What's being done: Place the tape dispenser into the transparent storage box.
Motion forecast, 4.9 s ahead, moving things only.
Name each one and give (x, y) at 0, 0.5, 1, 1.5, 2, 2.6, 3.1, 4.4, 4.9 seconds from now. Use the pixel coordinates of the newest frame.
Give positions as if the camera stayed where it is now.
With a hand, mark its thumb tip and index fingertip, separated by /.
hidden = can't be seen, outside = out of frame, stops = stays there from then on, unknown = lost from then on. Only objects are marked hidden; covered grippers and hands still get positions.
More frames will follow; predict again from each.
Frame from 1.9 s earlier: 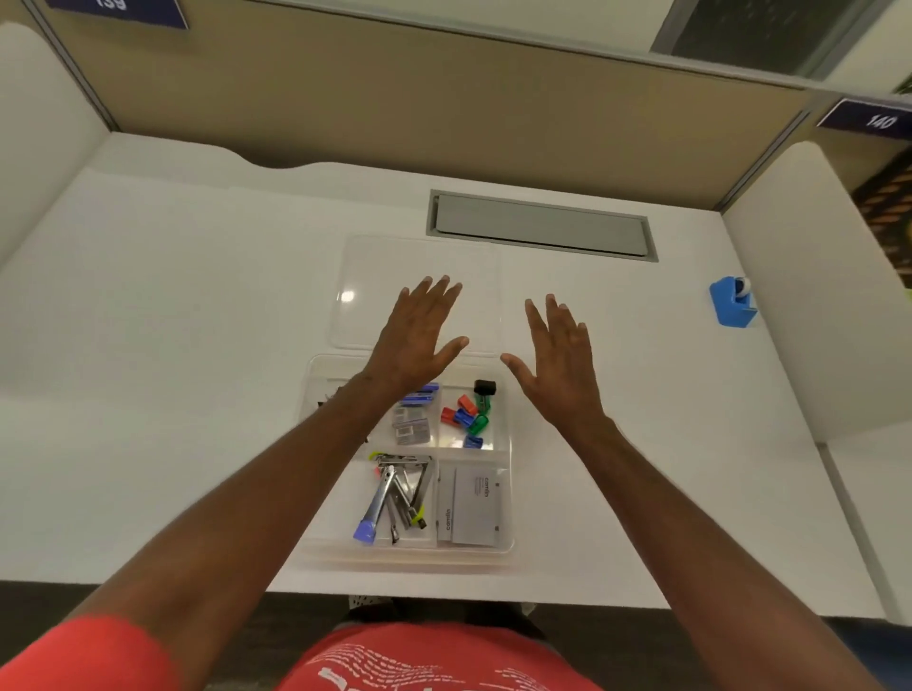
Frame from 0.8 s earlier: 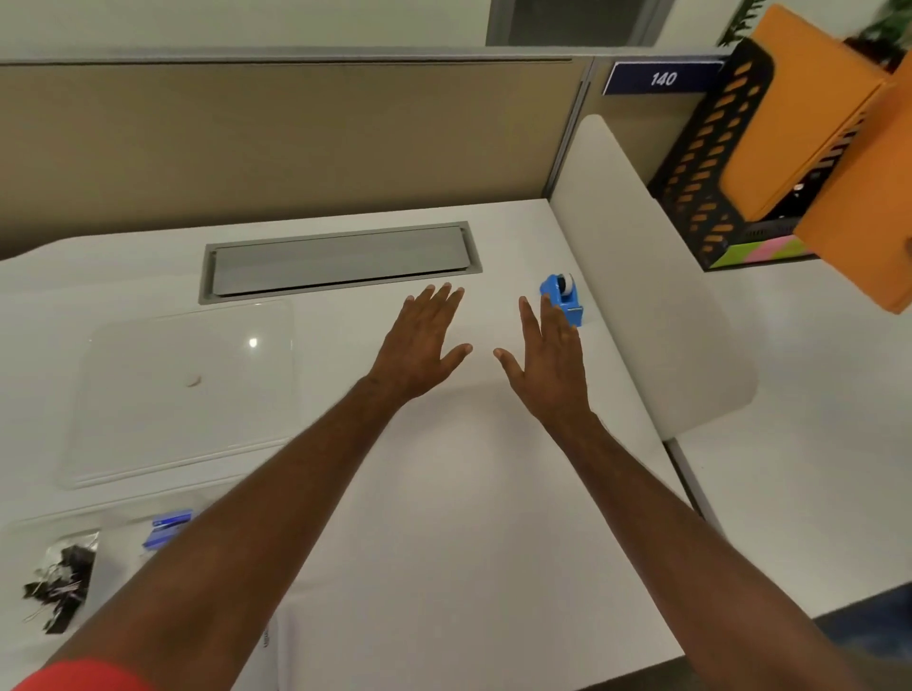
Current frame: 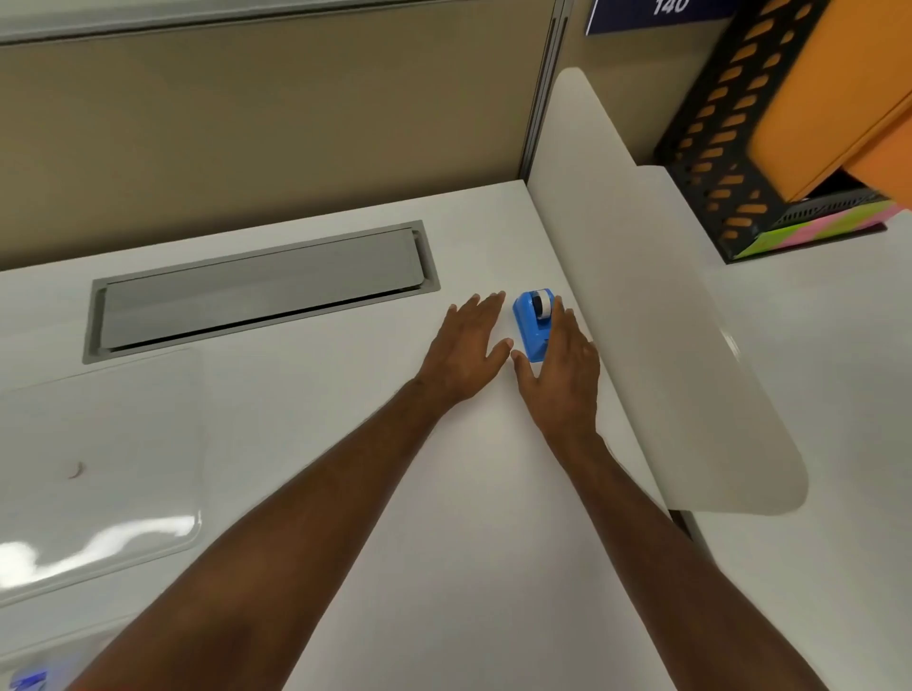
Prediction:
blue tape dispenser: (534, 322) (536, 322) (473, 328) (318, 452) (121, 616) outside outside outside outside
left hand: (508, 336)/(496, 292) (511, 331)/(506, 293) (443, 326)/(430, 299) (294, 476)/(274, 397) (82, 680)/(53, 608) outside outside outside outside
right hand: (515, 350)/(564, 303) (528, 342)/(559, 295) (468, 360)/(514, 270) (334, 500)/(311, 387) (117, 686)/(36, 582) outside outside outside outside

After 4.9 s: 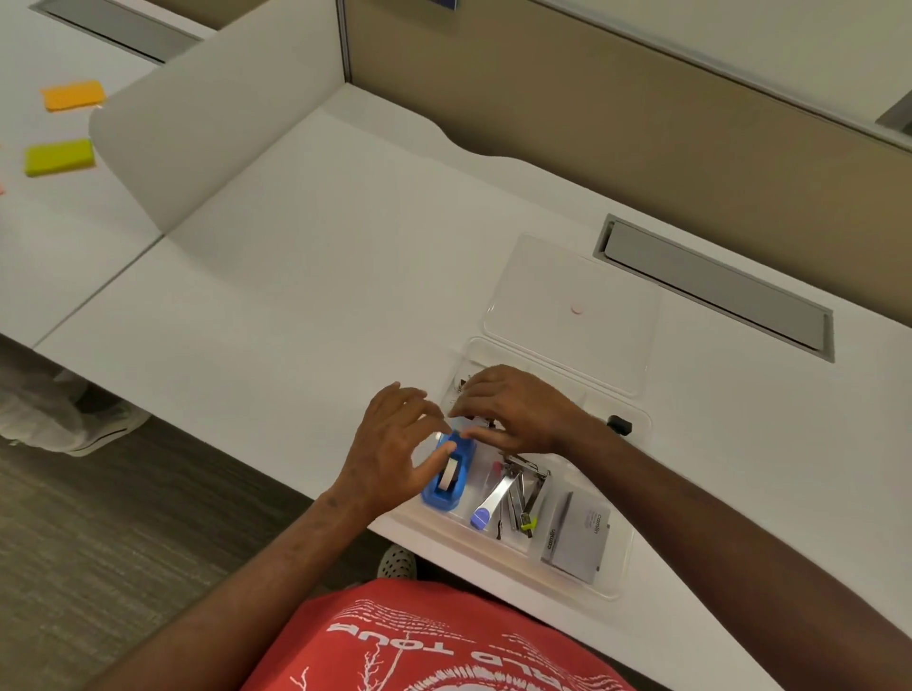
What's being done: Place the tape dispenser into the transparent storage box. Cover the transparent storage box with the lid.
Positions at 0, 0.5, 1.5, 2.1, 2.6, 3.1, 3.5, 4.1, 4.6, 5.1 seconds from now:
transparent plastic lid: (574, 312) (574, 312) (574, 312) (577, 311) (626, 260) (626, 285) (587, 339) (532, 437) (532, 456) (531, 457)
left hand: (450, 443)/(444, 426) (512, 368)/(509, 319) (530, 276)/(515, 237) (526, 276)/(506, 251) (554, 199)/(553, 194) (512, 248)/(528, 243) (487, 287)/(488, 280) (437, 384)/(433, 373) (444, 402)/(439, 386) (455, 401)/(444, 356)
right hand: (464, 428)/(455, 410) (547, 356)/(562, 316) (649, 321)/(678, 303) (649, 328)/(665, 325) (709, 297)/(711, 291) (731, 323)/(724, 321) (690, 392)/(693, 373) (653, 439)/(659, 411) (643, 466)/(654, 440) (633, 468)/(662, 435)

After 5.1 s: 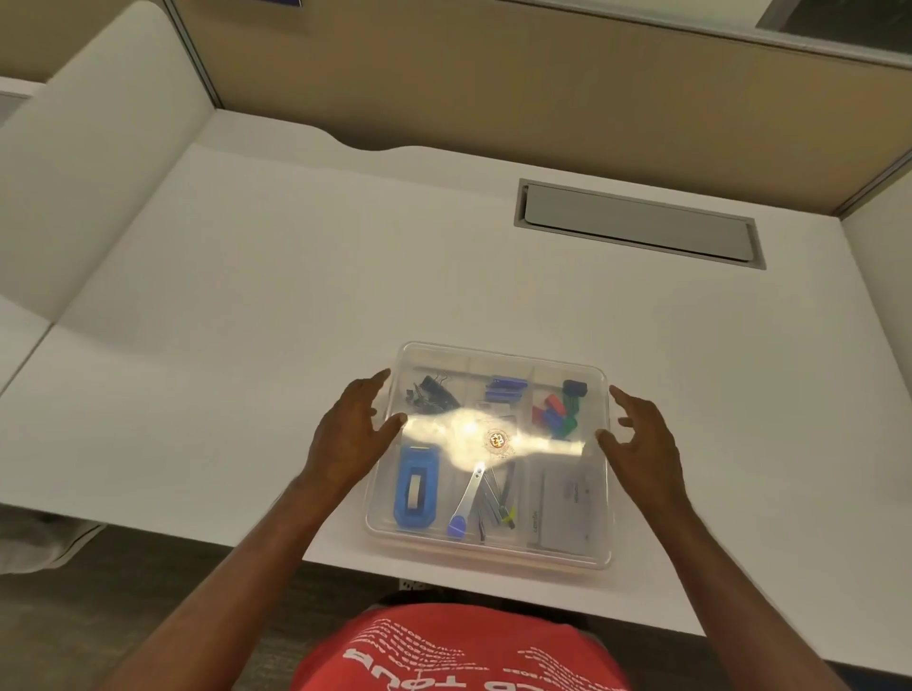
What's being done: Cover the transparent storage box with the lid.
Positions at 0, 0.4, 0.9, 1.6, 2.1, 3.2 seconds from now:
left hand: (404, 415)/(382, 371) (433, 390)/(407, 341) (452, 387)/(429, 340) (453, 388)/(429, 340) (439, 392)/(420, 343) (421, 452)/(387, 396)
right hand: (595, 431)/(615, 390) (544, 441)/(566, 389) (511, 504)/(511, 442) (503, 539)/(490, 467) (516, 505)/(504, 452) (557, 348)/(566, 379)

